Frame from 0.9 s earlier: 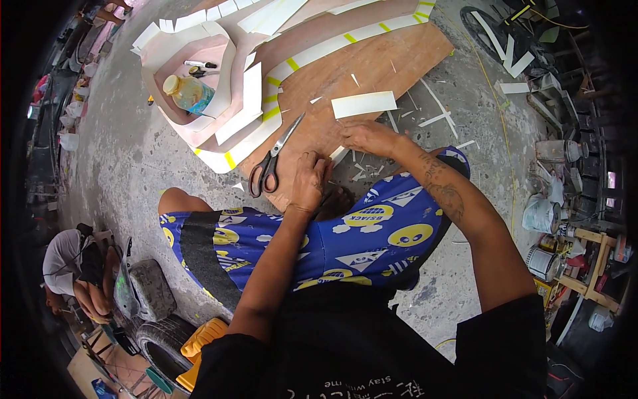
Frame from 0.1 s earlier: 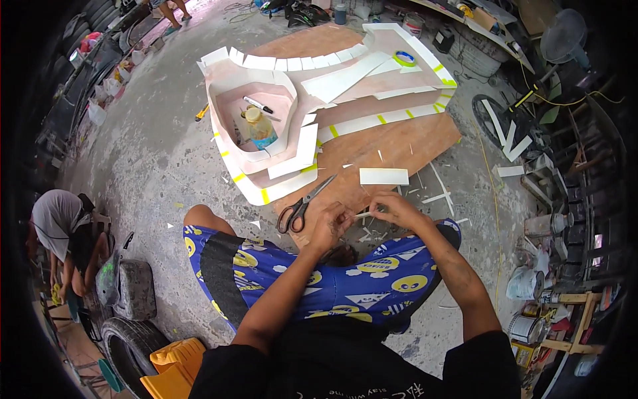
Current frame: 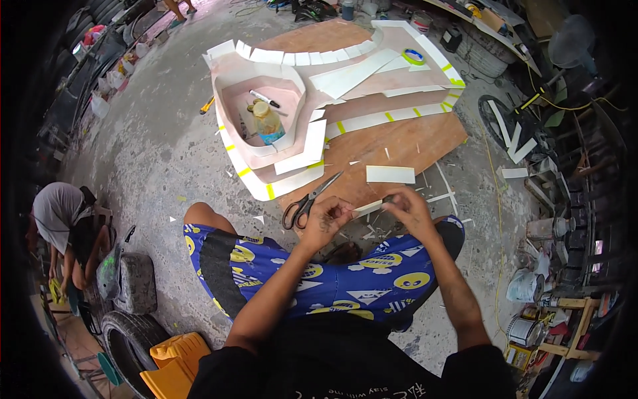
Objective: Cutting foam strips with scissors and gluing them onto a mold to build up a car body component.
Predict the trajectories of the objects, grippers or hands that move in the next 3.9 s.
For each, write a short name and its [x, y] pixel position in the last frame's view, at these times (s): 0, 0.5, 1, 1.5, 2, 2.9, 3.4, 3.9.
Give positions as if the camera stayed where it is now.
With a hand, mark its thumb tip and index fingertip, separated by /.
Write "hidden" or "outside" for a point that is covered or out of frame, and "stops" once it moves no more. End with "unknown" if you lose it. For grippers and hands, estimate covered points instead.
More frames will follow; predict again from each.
white rectangular foam strip: [368, 207] [318, 238] [278, 231] [280, 248] [297, 260] [274, 208] [276, 188] [275, 186]
left hand: [353, 216]/[351, 213] [296, 235]/[300, 224] [263, 230]/[265, 219] [253, 239]/[256, 223] [287, 264]/[286, 250] [265, 207]/[266, 196] [269, 187]/[268, 179] [270, 184]/[267, 179]
right hand: [387, 208]/[389, 200] [335, 229]/[330, 214] [294, 219]/[292, 207] [293, 242]/[288, 229] [313, 254]/[308, 242] [284, 198]/[291, 186] [293, 185]/[295, 177] [294, 183]/[293, 177]

